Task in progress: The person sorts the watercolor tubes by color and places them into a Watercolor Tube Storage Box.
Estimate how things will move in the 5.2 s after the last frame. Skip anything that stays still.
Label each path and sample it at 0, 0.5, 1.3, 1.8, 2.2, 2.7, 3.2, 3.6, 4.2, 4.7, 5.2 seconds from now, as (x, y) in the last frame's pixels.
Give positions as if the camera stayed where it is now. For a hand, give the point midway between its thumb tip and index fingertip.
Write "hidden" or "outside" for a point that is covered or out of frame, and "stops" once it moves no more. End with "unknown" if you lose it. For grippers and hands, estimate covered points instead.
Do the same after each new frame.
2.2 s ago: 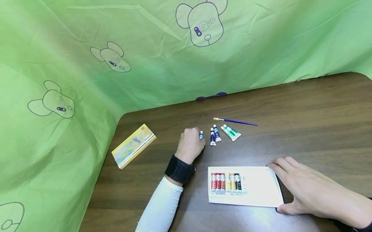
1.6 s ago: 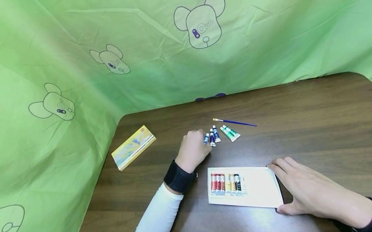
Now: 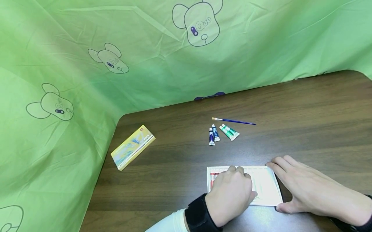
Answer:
left hand: (254, 190) (250, 186) (253, 189) (253, 190) (246, 171) (215, 134) (215, 136) (212, 138) (212, 139) (209, 141) (208, 141)

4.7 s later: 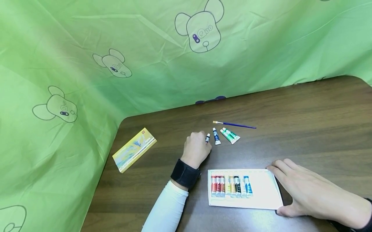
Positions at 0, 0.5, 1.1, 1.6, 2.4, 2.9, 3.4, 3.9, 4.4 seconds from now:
purple paint tube: (208, 139) (207, 139) (231, 157) hidden hidden hidden (254, 182) stops
left hand: (210, 144) (209, 143) (234, 162) (250, 184) (260, 188) (257, 193) stops

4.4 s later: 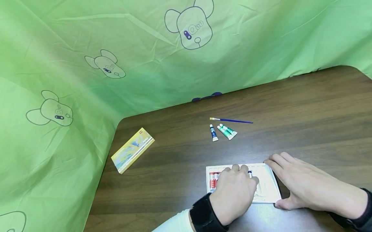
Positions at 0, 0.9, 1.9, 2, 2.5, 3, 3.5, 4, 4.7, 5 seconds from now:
dark blue paint tube: (213, 133) (213, 133) (214, 130) (212, 130) (211, 130) (211, 131) (210, 131) (212, 137) (250, 175) hidden
left hand: (256, 187) (241, 159) (215, 135) (213, 135) (213, 133) (213, 134) (211, 136) (215, 142) (250, 180) (257, 183)

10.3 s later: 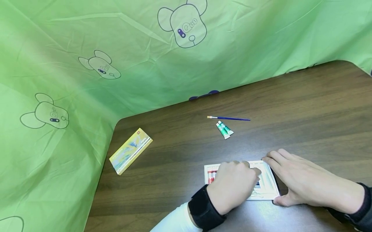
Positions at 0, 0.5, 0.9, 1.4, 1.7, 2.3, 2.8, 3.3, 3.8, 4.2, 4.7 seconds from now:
dark blue paint tube: (257, 182) (249, 175) stops
light green paint tube: (223, 131) (223, 131) (222, 132) (219, 131) (214, 128) (214, 129) (212, 130) (215, 130) (234, 149) hidden hidden
left hand: (259, 179) (229, 137) (223, 131) (221, 132) (216, 131) (216, 132) (215, 134) (216, 136) (235, 153) (250, 177) (265, 188)

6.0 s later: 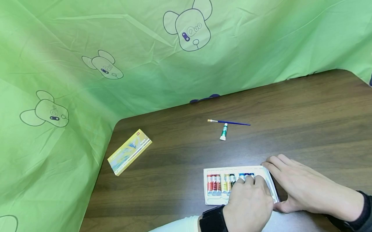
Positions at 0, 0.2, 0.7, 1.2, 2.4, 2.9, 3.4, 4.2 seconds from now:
left hand: (269, 195) (269, 192) (271, 193) (271, 192) (262, 184) (264, 185) (265, 184) (230, 133)

